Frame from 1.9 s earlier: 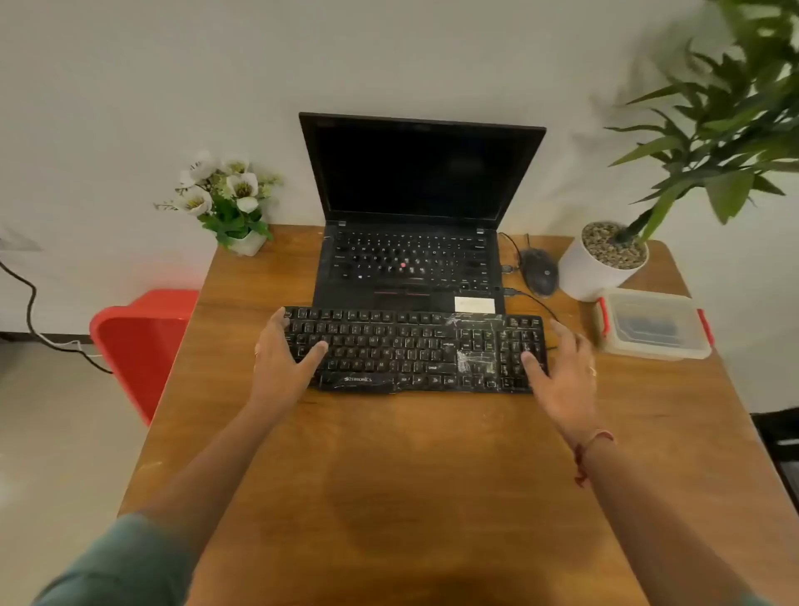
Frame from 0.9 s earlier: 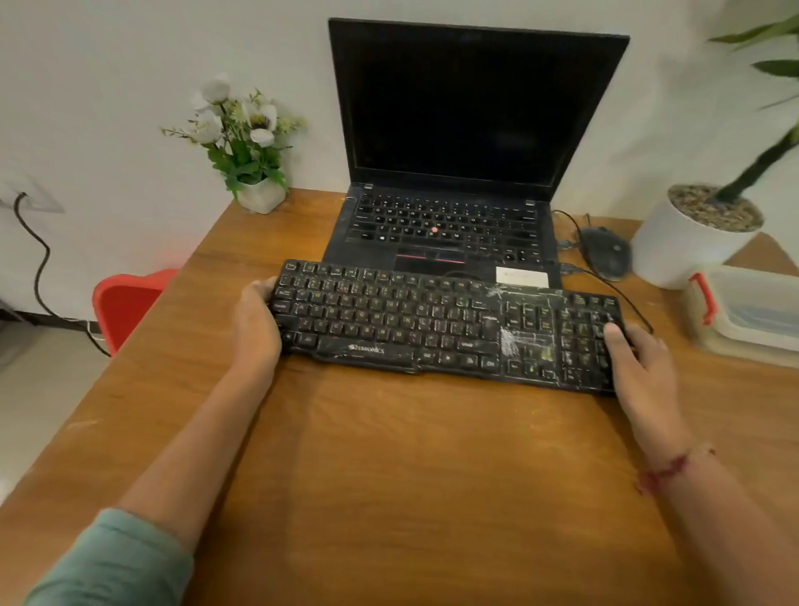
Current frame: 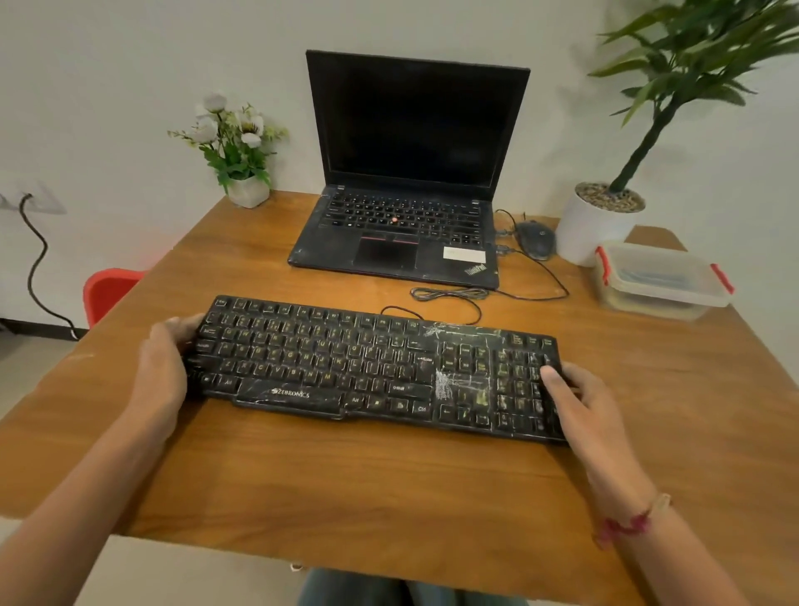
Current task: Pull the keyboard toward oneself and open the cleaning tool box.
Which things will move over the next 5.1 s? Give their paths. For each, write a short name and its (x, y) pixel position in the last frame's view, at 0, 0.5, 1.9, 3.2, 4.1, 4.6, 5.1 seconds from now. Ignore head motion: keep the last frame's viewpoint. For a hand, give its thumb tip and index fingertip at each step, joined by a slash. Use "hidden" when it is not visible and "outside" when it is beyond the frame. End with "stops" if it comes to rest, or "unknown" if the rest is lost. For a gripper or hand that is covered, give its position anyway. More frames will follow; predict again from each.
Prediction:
black external keyboard: (377, 367) (375, 374) (359, 393) stops
clear plastic box with red latches: (659, 287) (659, 287) (659, 287) (684, 395) (668, 397) (686, 393) (673, 389)
clear plastic lid: (664, 274) (664, 274) (664, 274) (691, 376) (672, 378) (700, 379) (772, 294)
left hand: (175, 317)/(218, 315) (169, 332)/(211, 323) (520, 265)/(521, 246) (641, 365)/(620, 353) (620, 369)/(606, 356) (599, 384)/(597, 360) (598, 381)/(603, 372)
right hand: (546, 363)/(534, 366) (551, 370)/(543, 364) (711, 301)/(701, 291) (776, 378)/(746, 380) (695, 369)/(694, 348) (602, 368)/(637, 381) (772, 295)/(770, 297)

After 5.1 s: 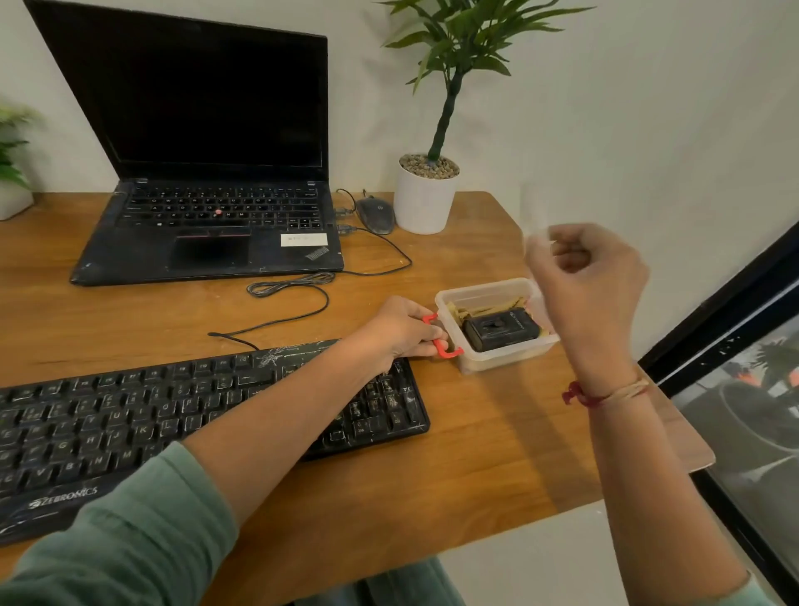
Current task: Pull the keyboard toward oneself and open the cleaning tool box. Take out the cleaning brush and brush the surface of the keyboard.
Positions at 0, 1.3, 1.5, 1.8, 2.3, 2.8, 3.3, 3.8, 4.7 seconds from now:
clear plastic box with red latches: (499, 329) (497, 311) (497, 312) (503, 316) (509, 303) stops
clear plastic lid: (534, 231) (530, 396) stops
black retractable cleaning brush: (501, 329) (501, 329) (488, 311) (485, 289) (311, 332) (139, 395) (122, 391) (145, 367) (192, 327)
left hand: (441, 337)/(444, 327) (442, 321)/(436, 296) (443, 324)/(435, 297) (445, 320)/(436, 294) (331, 372)/(311, 280) (173, 435)/(140, 376) (173, 425)/(141, 390) (126, 405)/(137, 334) outside
right hand: (536, 232)/(536, 234) (518, 294)/(507, 282) (511, 317)/(477, 296) (500, 312)/(476, 283) (332, 372)/(322, 309) (191, 373)/(227, 318) (163, 390)/(204, 320) (181, 348)/(205, 331) (237, 326)/(262, 300)

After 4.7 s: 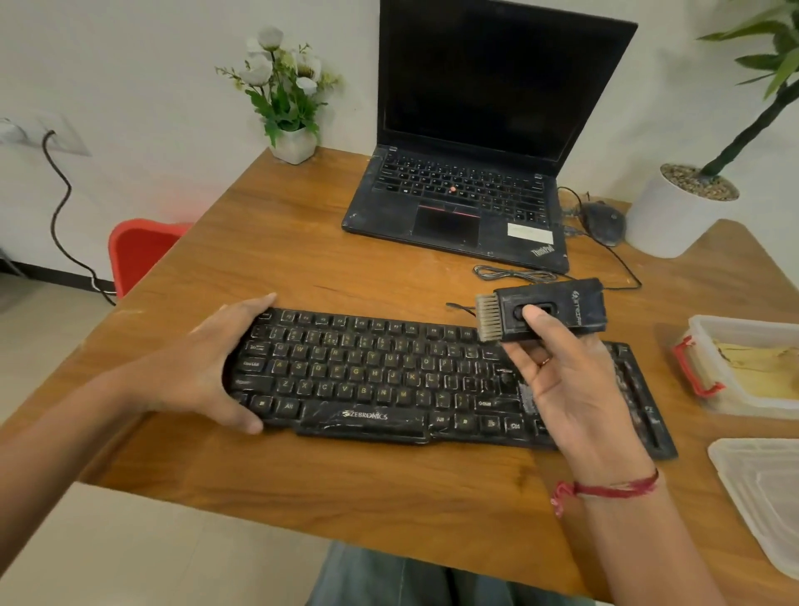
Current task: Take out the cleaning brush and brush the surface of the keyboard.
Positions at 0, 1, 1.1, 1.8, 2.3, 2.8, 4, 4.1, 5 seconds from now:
black retractable cleaning brush: (547, 311) (294, 260) (280, 278) (273, 273) (284, 274) (289, 269) (296, 275) (314, 257) (288, 284)
left hand: (259, 433)/(278, 294) (298, 416)/(240, 255) stops
right hand: (527, 312)/(535, 292) (280, 287)/(296, 269) (267, 299)/(282, 278) (265, 302)/(275, 284) (279, 299)/(284, 282) (273, 299)/(291, 283) (280, 304)/(302, 292) (302, 284)/(323, 274) (274, 310)/(293, 295)

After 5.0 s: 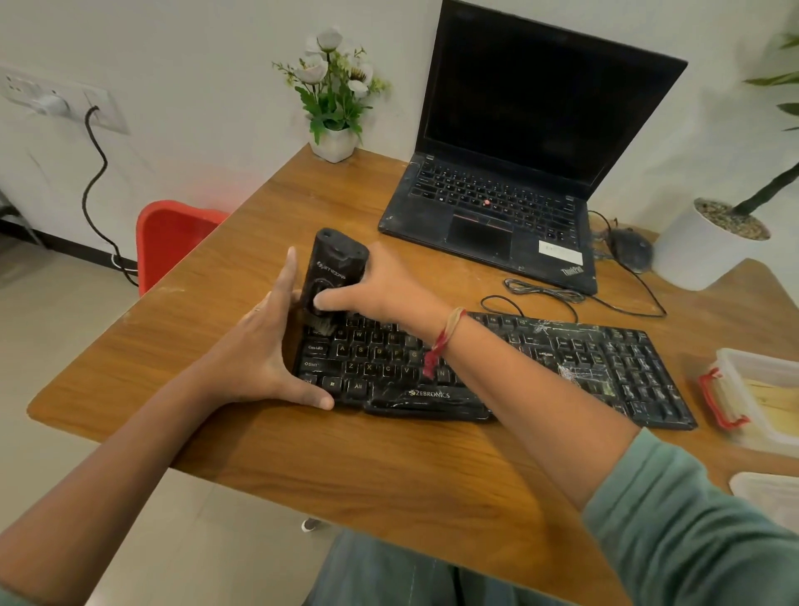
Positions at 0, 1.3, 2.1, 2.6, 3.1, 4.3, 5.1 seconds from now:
black retractable cleaning brush: (332, 277) (328, 288) (336, 284) (345, 257) (350, 290) (389, 256) (372, 282)
right hand: (317, 302)/(335, 289) (312, 314)/(331, 302) (317, 310)/(337, 300) (331, 285)/(356, 281) (329, 309)/(347, 298) (377, 277)/(396, 275) (352, 312)/(381, 307)

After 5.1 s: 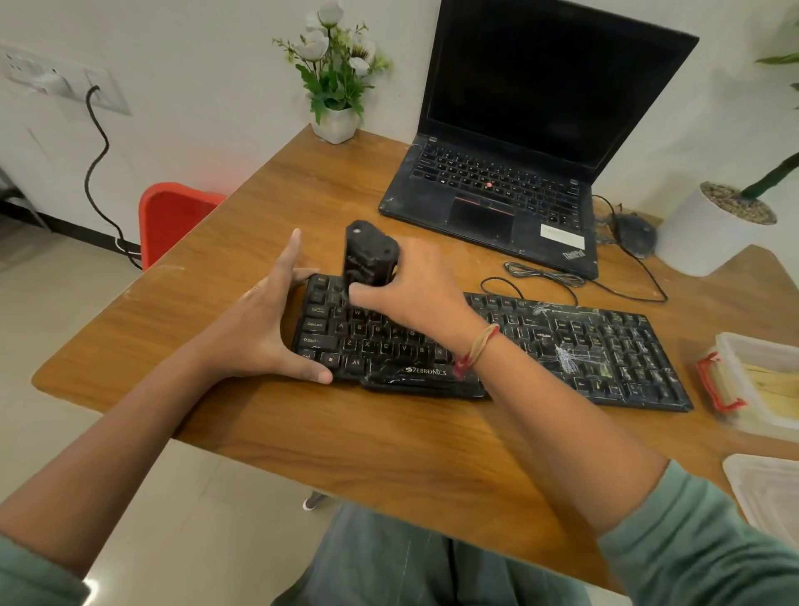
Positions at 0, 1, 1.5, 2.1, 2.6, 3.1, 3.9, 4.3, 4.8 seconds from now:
black retractable cleaning brush: (370, 260) (343, 263) (352, 276) (300, 338) (337, 303) (340, 289) (344, 318) (368, 325) (396, 294)
left hand: (335, 379)/(297, 222) (335, 377)/(305, 227) (322, 394)/(316, 245) (321, 392)/(314, 243) (323, 394)/(317, 241) (323, 396)/(318, 246) (322, 394)/(319, 242) (328, 385)/(318, 240) (327, 386)/(317, 242)
right hand: (350, 290)/(378, 285) (324, 292)/(354, 289) (331, 305)/(360, 298) (289, 369)/(304, 353) (313, 331)/(337, 323) (330, 316)/(354, 313) (326, 341)/(346, 327) (352, 352)/(371, 338) (376, 320)/(400, 313)

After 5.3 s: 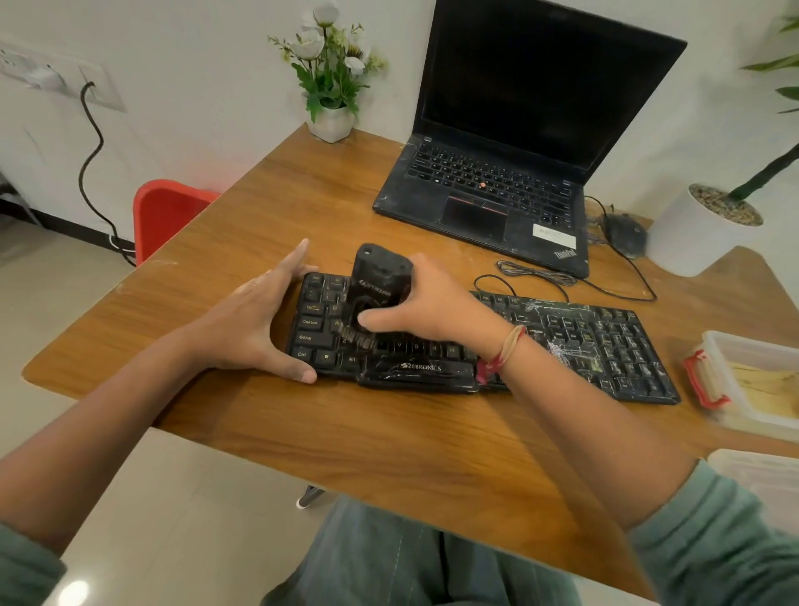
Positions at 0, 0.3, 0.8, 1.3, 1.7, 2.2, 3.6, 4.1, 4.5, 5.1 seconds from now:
black retractable cleaning brush: (376, 291) (378, 283) (393, 255) (368, 253) (368, 249) (372, 226) (341, 232) (378, 211) (430, 206) (418, 268)
left hand: (319, 379)/(311, 236) (319, 379)/(310, 238) (319, 376)/(310, 237) (319, 378)/(312, 237) (320, 377)/(312, 236) (319, 377)/(311, 234) (320, 378)/(298, 226) stops
right hand: (361, 322)/(383, 311) (363, 308)/(377, 294) (376, 279)/(397, 270) (351, 281)/(367, 268) (353, 276)/(372, 265) (362, 256)/(379, 245) (324, 255)/(352, 248) (351, 216)/(360, 215) (414, 205)/(415, 213) (395, 290)/(402, 260)

